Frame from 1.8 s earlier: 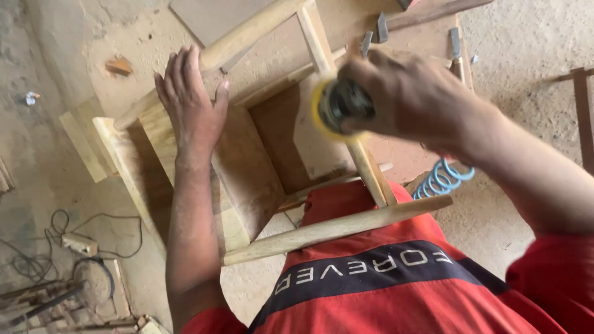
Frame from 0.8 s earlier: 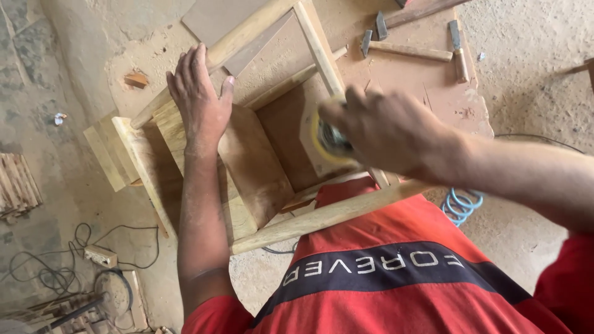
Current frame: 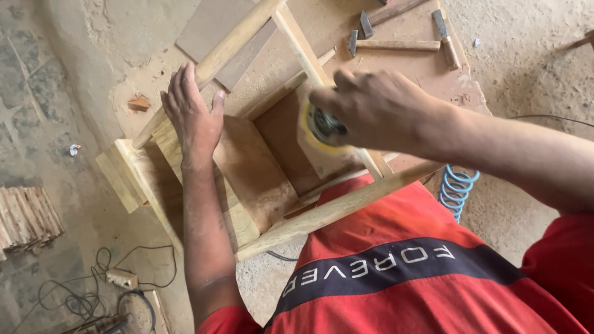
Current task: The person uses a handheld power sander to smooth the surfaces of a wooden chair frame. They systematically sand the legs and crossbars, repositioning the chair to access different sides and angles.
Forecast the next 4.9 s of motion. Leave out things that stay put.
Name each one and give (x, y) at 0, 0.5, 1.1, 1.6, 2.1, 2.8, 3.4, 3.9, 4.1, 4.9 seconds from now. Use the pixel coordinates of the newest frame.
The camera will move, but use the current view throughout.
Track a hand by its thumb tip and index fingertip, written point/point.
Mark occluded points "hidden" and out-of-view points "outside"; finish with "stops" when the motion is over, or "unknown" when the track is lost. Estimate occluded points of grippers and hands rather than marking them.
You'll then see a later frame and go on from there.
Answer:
handheld power sander with yellow pad: (328, 124) (358, 153) (369, 153) (369, 122) (351, 120) (346, 133) (354, 139) (334, 84) (323, 68) (314, 74)
right hand: (330, 129)/(323, 93) (369, 172)/(351, 136) (395, 169)/(362, 136) (380, 147)/(367, 99) (364, 140)/(353, 98) (352, 153)/(346, 116) (366, 159)/(367, 123) (340, 104)/(337, 55) (329, 89)/(326, 36) (318, 91)/(317, 44)

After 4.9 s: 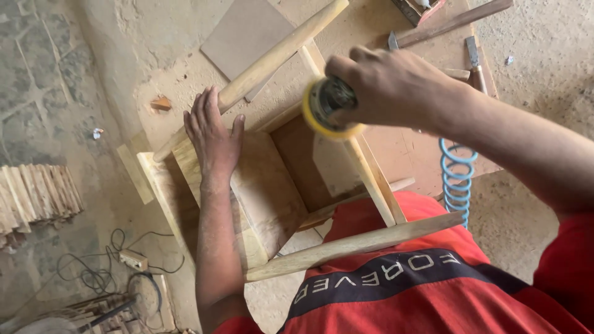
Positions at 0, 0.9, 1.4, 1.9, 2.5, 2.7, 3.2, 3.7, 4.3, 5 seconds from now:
wooden chair frame: (274, 169) (276, 167) (273, 168) (275, 167) (269, 173) (265, 176) (265, 174) (264, 177) (268, 175) (269, 174)
handheld power sander with yellow pad: (332, 105) (338, 96) (380, 174) (357, 124) (335, 115) (315, 86) (308, 81) (343, 109) (324, 81) (331, 85)
right hand: (335, 122)/(337, 76) (336, 115)/(346, 70) (390, 199)/(385, 154) (363, 138)/(364, 95) (344, 125)/(342, 89) (323, 91)/(319, 54) (308, 89)/(316, 53) (347, 125)/(346, 84) (329, 96)/(332, 55) (335, 93)/(339, 61)

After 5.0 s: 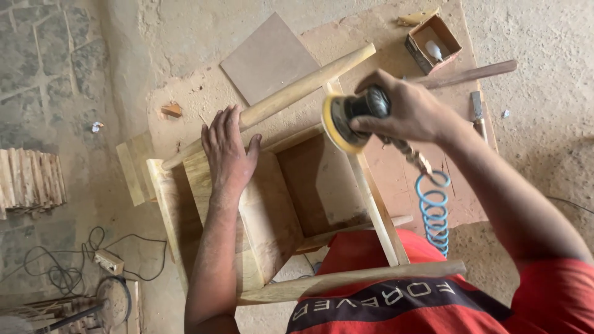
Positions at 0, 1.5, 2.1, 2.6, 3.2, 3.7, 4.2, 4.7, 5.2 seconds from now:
wooden chair frame: (281, 190) (280, 185) (283, 186) (284, 181) (282, 179) (283, 179) (278, 171) (272, 169) (275, 166)
handheld power sander with yellow pad: (355, 116) (382, 195) (370, 153) (358, 136) (366, 142) (395, 190) (369, 183) (366, 215) (403, 230)
left hand: (259, 137)/(235, 106) (264, 135)/(238, 103) (261, 131)/(237, 100) (262, 125)/(237, 94) (261, 123)/(239, 93) (261, 122)/(239, 93) (255, 118)/(234, 91) (258, 114)/(235, 88) (256, 107)/(244, 87)
right hand: (359, 125)/(366, 94) (386, 216)/(392, 178) (371, 165)/(380, 125) (356, 139)/(371, 107) (367, 159)/(379, 121) (392, 207)/(397, 161) (370, 195)/(379, 163) (371, 231)/(378, 195) (408, 240)/(423, 218)

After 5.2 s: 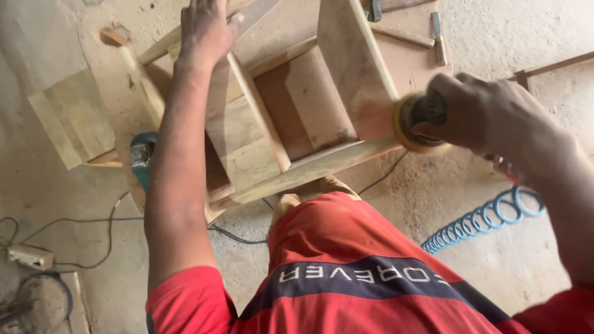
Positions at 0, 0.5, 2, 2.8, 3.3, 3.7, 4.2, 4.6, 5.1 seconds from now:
wooden chair frame: (265, 93) (294, 87) (298, 83) (290, 81) (284, 93) (266, 58) (279, 74) (291, 83) (293, 93)
handheld power sander with yellow pad: (423, 120) (316, 154) (488, 110) (504, 136) (489, 148) (518, 133) (498, 147) (501, 84) (335, 121)
left hand: (244, 18)/outside (259, 0)/outside outside (252, 1)/outside (250, 19)/(229, 4) outside/(194, 3) (308, 148)/(300, 133) (299, 167)/(291, 143) (227, 166)/(201, 143)
right hand: (429, 128)/(445, 102) (316, 182)/(313, 150) (454, 121)/(515, 110) (501, 140)/(524, 134) (516, 157)/(484, 139) (551, 147)/(515, 123) (551, 158)/(524, 134) (495, 105)/(549, 68) (325, 148)/(346, 97)

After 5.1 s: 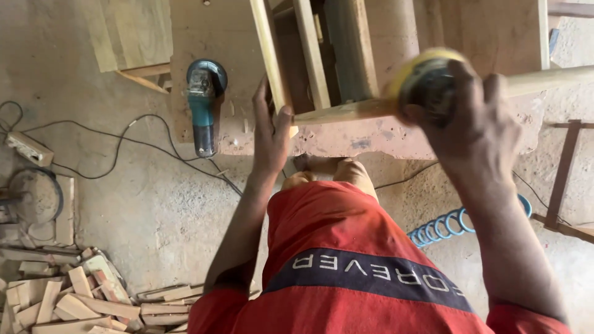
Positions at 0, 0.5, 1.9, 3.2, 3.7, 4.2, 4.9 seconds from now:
wooden chair frame: (390, 51) (370, 45) (365, 24) (365, 43) (359, 53) (375, 58) (389, 56)
handheld power sander with yellow pad: (432, 89) (353, 97) (391, 73) (497, 71) (579, 72) (475, 124) (492, 131)
left hand: (289, 108)/(267, 76) (278, 103)/(262, 72) (283, 128)/(267, 87) (303, 120)/(305, 100) (331, 141)/(333, 108) (340, 138)/(346, 106) (344, 137)/(352, 107)
right hand: (406, 115)/(457, 66) (344, 110)/(356, 60) (372, 95)/(408, 51) (493, 64)/(529, 46) (554, 85)/outside (442, 137)/(493, 127) (466, 136)/(518, 142)

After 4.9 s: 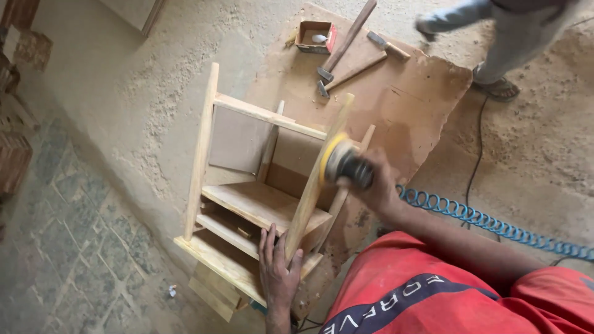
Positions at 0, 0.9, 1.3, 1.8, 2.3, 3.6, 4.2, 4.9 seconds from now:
wooden chair frame: (269, 190) (259, 193) (266, 199) (268, 202) (268, 202) (266, 200) (268, 205) (266, 200)
handheld power sander with yellow pad: (345, 164) (379, 108) (369, 114) (330, 133) (265, 122) (270, 135) (311, 146) (318, 128)
left hand: (300, 250)/(285, 232) (309, 254)/(283, 239) (295, 260)/(280, 253) (285, 262)/(281, 262) (282, 267)/(281, 265) (277, 265)/(278, 263) (276, 264)/(280, 262) (286, 248)/(288, 252)
right hand: (341, 180)/(363, 153) (375, 100)/(355, 121) (353, 101)/(344, 127) (342, 136)/(317, 115) (263, 128)/(249, 107) (272, 142)/(253, 121) (322, 155)/(303, 131) (325, 133)/(305, 112)

